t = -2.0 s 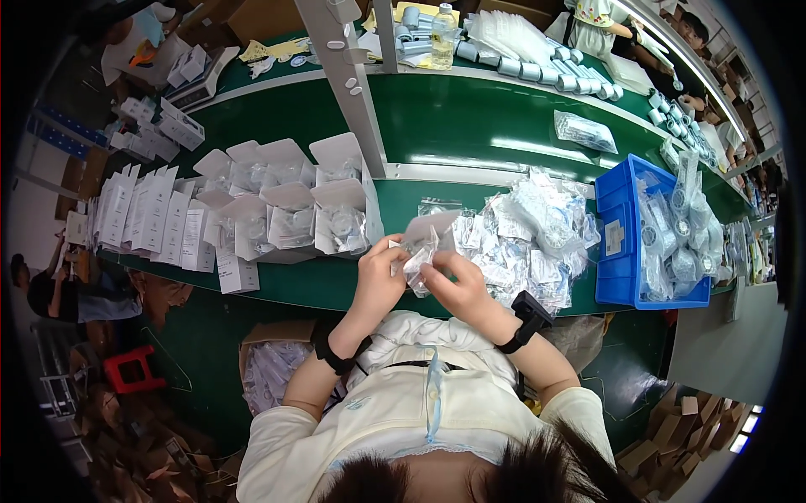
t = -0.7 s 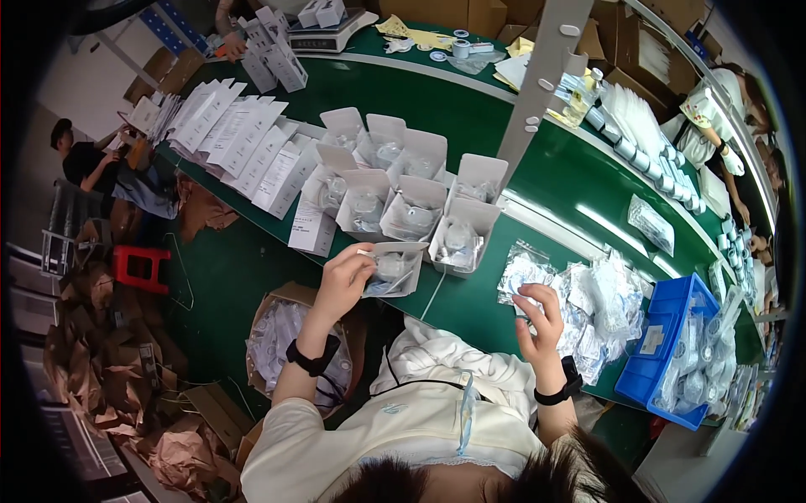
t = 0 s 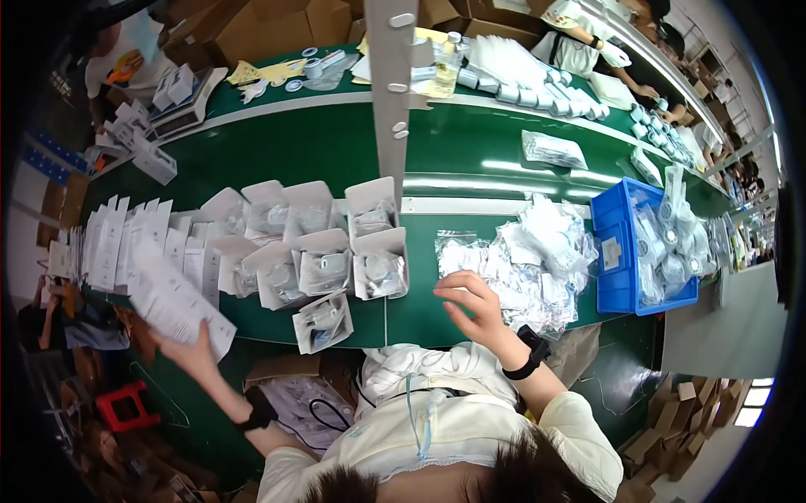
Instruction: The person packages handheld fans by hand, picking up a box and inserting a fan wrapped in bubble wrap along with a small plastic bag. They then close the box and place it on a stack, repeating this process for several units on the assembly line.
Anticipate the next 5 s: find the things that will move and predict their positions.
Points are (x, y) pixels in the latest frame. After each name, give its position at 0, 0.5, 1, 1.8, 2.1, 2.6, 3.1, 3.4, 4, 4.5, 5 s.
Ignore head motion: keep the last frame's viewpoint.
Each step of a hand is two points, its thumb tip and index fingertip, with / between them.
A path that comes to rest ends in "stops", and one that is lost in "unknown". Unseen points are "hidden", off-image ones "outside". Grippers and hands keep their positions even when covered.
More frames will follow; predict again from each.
white carton: (322, 323) (322, 323) (322, 323) (322, 323) (322, 323) (322, 323) (322, 323) (322, 323) (322, 323) (322, 323) (156, 312)
white carton: (180, 306) (475, 262) (481, 250) (469, 258) (474, 252) (449, 292) (460, 276) (462, 278) (464, 274) (476, 304) (329, 320)
bubble-wrapped fan: (553, 150) (553, 150) (535, 156) (534, 209) (485, 247) (455, 293) (467, 280) hidden hidden hidden hidden
small plastic accessory bag: hidden hidden hidden hidden hidden (451, 254) (522, 263) (463, 286) (460, 282) hidden hidden
left hand: (209, 321)/(158, 318) (500, 313)/(457, 244) (485, 289)/(477, 243) (485, 274)/(470, 252) (482, 276)/(450, 252) (446, 318)/(427, 294) (456, 294)/(446, 273) (446, 281)/(441, 277) (451, 306)/(442, 271) (466, 349)/(441, 295) (194, 329)/(155, 316)
right hand: (447, 306)/(439, 288) (515, 282)/(504, 213) (533, 162)/(526, 144) (513, 215)/(543, 196) (506, 248)/(511, 225) (460, 262)/(454, 247) (537, 260)/(541, 247) (480, 307)/(471, 304) (473, 309)/(469, 285) (466, 335)/(458, 284) (384, 353)/(380, 320)

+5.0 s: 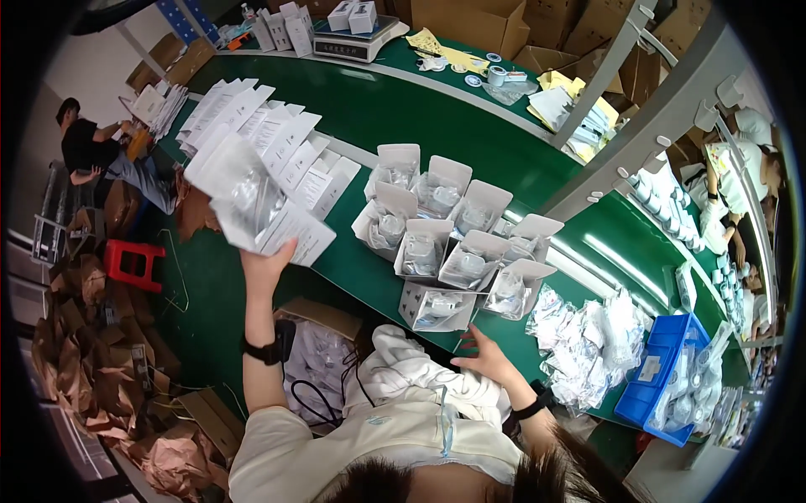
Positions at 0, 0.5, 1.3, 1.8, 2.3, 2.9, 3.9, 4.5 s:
white carton: (258, 207) (354, 160) (408, 115) (418, 94) (445, 58) stops
white carton: (437, 307) (403, 294) (392, 266) stops
white carton: (395, 174) (395, 174) (395, 174) (395, 174) (395, 174) (395, 174) (411, 96) (443, 85)
white carton: (442, 189) (442, 189) (442, 189) (442, 189) (440, 192) (443, 189) (508, 73) (516, 80)
left hand: (298, 246)/(258, 211) (369, 191)/(334, 165) (414, 137)/(390, 106) (424, 116)/(403, 89) (456, 81)/(431, 60) (449, 95)/(442, 80) (397, 93)/(397, 100) (431, 76)/(431, 83)
right hand: (455, 357)/(463, 327) (400, 315)/(417, 297) (520, 345)/(531, 333) (491, 213)/(494, 172) (472, 206)/(478, 190) (479, 191)/(482, 188) (545, 61)/(546, 62) (514, 102)/(536, 99)

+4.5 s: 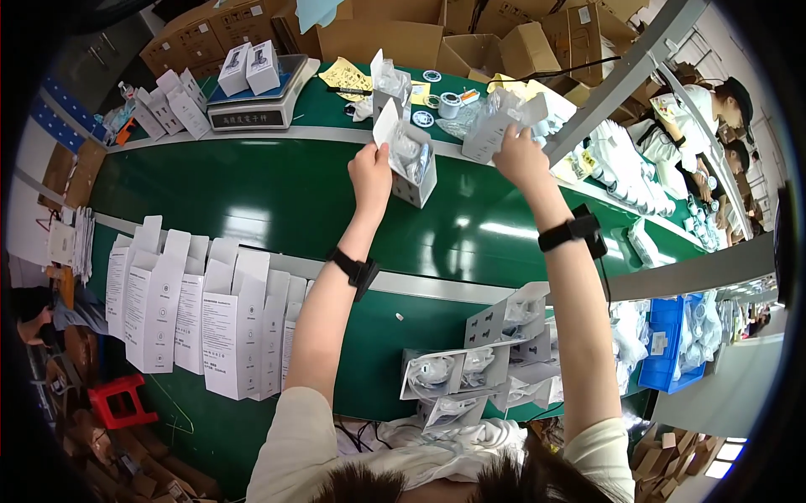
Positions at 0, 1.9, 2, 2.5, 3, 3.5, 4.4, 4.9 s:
white carton: (453, 410) (453, 410) (453, 410) (405, 393) (382, 377) (373, 363) (410, 387) (437, 403)
white carton: (408, 157) (446, 112) stops
white carton: (496, 126) (511, 137) (511, 137) (511, 137) (511, 137) (511, 137) hidden hidden
white carton: hidden (582, 421) (590, 415) (570, 351) (543, 363) (535, 374) (671, 326) (624, 378)
white carton: (559, 385) (559, 385) (559, 385) (559, 385) (526, 394) (505, 392) stops
white carton: (525, 388) (525, 388) (525, 388) (525, 388) (507, 391) (495, 385) stops
white carton: (480, 367) (480, 367) (480, 367) (480, 367) (437, 360) (421, 341) (448, 362) (467, 375)
bubble-wrapped fan: (644, 244) (644, 244) (644, 244) (644, 244) (644, 244) (644, 244) (572, 223) (642, 279)
left hand: (385, 145)/(385, 152) (526, 478)/(555, 502) (526, 475)/(551, 497) (438, 405)/(381, 404) (407, 386)/(351, 382) (384, 384)/(334, 377) (658, 353)/(681, 293) (610, 407)/(625, 370)
right hand: (498, 155)/(519, 142) (554, 462)/(565, 399) (568, 453)/(576, 395) (562, 382)/(582, 340) (542, 392)/(554, 345) (538, 403)/(557, 358) (582, 229)/(587, 213) (669, 313)/(691, 264)

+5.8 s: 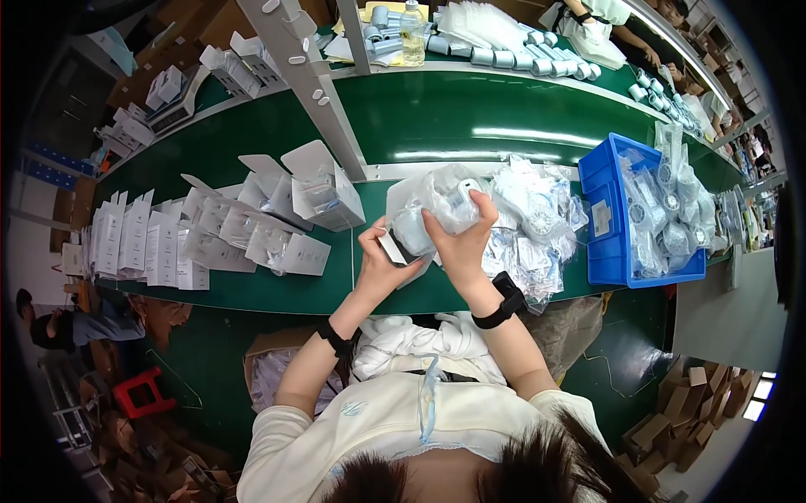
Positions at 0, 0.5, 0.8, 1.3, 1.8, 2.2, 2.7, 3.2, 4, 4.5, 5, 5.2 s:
white carton: (403, 233) (440, 188) (470, 134) (404, 224) (386, 234) (382, 237) (380, 233) (394, 227) (323, 236) stops
white carton: hidden hidden hidden hidden hidden hidden hidden (102, 236) (87, 254) (86, 214) (426, 215) (440, 241)
bubble-wrapped fan: (437, 207) (452, 176) (508, 66) (407, 231) (393, 237) (387, 237) (384, 234) (398, 231) (333, 238) (333, 238) hidden hidden
bubble-wrapped fan: (539, 201) (533, 196) (529, 193) (523, 188) (531, 202) stops
small plastic accessory bag: hidden hidden hidden hidden (421, 213) (445, 205) (384, 251) (404, 249) hidden hidden hidden hidden
left hand: (423, 261)/(385, 228) (437, 213)/(421, 135) (516, 132)/(474, 10) (407, 260)/(374, 231) (394, 269)/(375, 243) (379, 252)/(372, 249) (372, 245)/(364, 239) (398, 266)/(361, 231) (138, 272)/(115, 275) (104, 257)/(91, 250) (390, 323)/(374, 290) (435, 278)/(389, 201)
right hand: (428, 213)/(473, 186) (514, 190)/(518, 170) (514, 202)/(517, 173) (517, 208)/(517, 177) (423, 221)/(421, 195) (440, 214)/(451, 203) (414, 265)/(405, 250) (406, 261)/(413, 196) (370, 268)/(387, 216) (371, 255)/(377, 226) (435, 261)/(476, 200) (470, 253)/(483, 192)

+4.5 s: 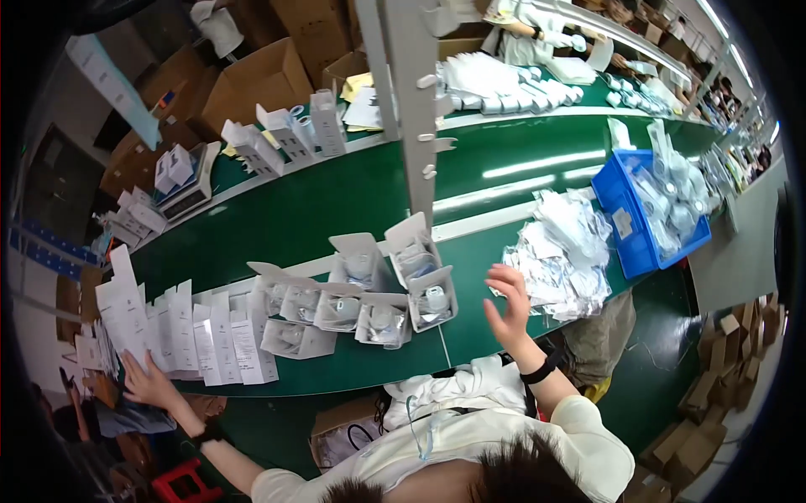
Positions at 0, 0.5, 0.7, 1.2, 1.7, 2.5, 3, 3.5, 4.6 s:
white carton: (126, 314) (593, 254) (584, 270) (540, 257) (523, 291) (526, 298) (522, 301) (479, 248) (443, 251)
white carton: hidden hidden hidden hidden hidden hidden hidden (211, 353) (181, 339)
bubble-wrapped fan: (573, 229) (573, 229) (573, 229) (578, 226) (512, 270) (482, 304) (481, 304) (464, 247) hidden
small plastic accessory bag: hidden hidden hidden hidden hidden (546, 230) (488, 314) hidden hidden
left hand: (148, 360)/(130, 352) (520, 357)/(518, 332) (543, 310)/(496, 258) (510, 293)/(491, 274) (504, 306)/(471, 304) (484, 317)/(474, 311) (477, 312)/(470, 313) (455, 327)/(439, 323) (210, 370)/(180, 377)
right hand: (480, 308)/(483, 282) (544, 296)/(550, 240) (549, 284)/(548, 232) (574, 213)/(575, 185) (518, 275)/(523, 251) (542, 242)/(551, 211) (508, 324)/(501, 305) (469, 288)/(469, 243) (505, 264)/(507, 232)

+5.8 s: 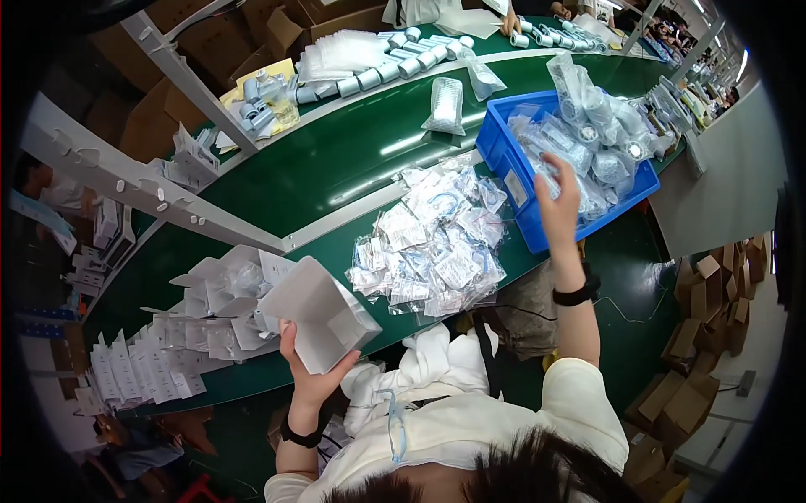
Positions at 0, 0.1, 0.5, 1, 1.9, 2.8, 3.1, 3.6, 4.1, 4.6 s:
white carton: (320, 316) (313, 315) (318, 338) (332, 343) (347, 349) (373, 363) (370, 370) (307, 407) (319, 371) (298, 331)
small plastic accessory bags: hidden hidden hidden hidden (439, 334) (421, 308) (429, 319) (480, 351) (338, 255) (386, 226)
left hand: (355, 357)/(287, 321) (346, 355)/(285, 320) (336, 381)/(299, 330) unknown
right hand: (528, 184)/(537, 161) (556, 187)/(567, 166) (549, 209)/(554, 191) (558, 265)/(570, 262) (434, 337)/(438, 327) (424, 312)/(426, 312) (431, 322)/(440, 319) (486, 355)/(476, 333) (339, 264)/(341, 231) (381, 235)/(392, 203)

